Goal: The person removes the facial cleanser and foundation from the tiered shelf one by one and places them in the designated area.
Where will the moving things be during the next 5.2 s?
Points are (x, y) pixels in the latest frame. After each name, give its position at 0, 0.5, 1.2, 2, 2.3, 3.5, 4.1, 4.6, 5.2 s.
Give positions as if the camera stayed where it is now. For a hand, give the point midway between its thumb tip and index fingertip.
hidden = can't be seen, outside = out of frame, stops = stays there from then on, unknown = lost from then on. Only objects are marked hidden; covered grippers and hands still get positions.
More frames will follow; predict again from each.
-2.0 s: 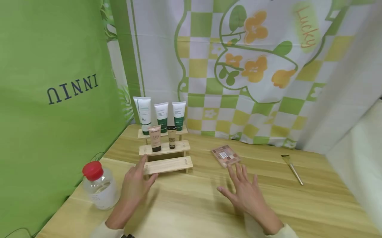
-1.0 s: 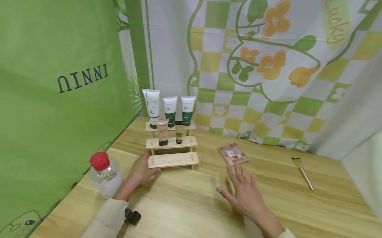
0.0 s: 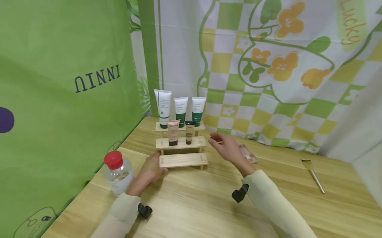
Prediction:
slim beige foundation tube with black cap: (189, 133) (189, 133) (195, 151) (188, 196) stops
pink BB cream tube: (173, 133) (173, 133) (173, 133) (173, 133) (173, 133) (173, 133) (177, 138) (203, 180) (201, 198)
right hand: (212, 138) (193, 134) (199, 153) (193, 193) (192, 193) (197, 126) (183, 141) (208, 183) (209, 200)

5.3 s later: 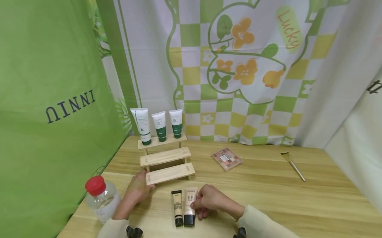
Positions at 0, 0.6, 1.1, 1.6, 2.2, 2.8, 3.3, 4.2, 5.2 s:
white and green cleanser tube: (176, 124) (176, 124) (176, 124) (177, 124) (193, 134) (209, 193) (204, 204) stops
right hand: (196, 207) (197, 208) (195, 151) (180, 128) (194, 140) (210, 191) (206, 199) (205, 203) (183, 133)

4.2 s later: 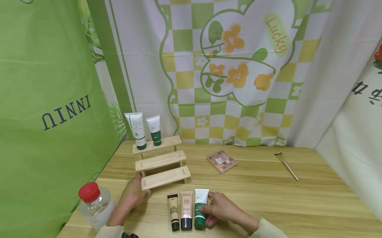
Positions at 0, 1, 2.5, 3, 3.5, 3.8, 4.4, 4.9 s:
white and green cleanser tube: (155, 130) (155, 130) (179, 137) (214, 186) (217, 204) (218, 205) (217, 206) (218, 209)
right hand: (201, 205) (178, 136) (180, 144) (217, 180) (221, 194) (222, 195) (223, 191) (201, 148)

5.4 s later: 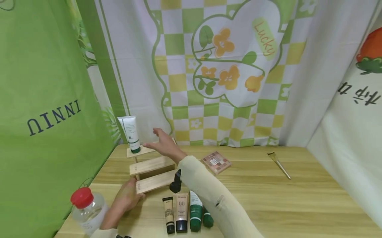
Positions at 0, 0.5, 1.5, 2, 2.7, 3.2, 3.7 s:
tall white cleanser tube with green cap: (131, 134) (131, 134) (155, 130) (203, 159) (229, 204) stops
right hand: (152, 135) (137, 138) (158, 139) (205, 167) (234, 205) (230, 196) (229, 198)

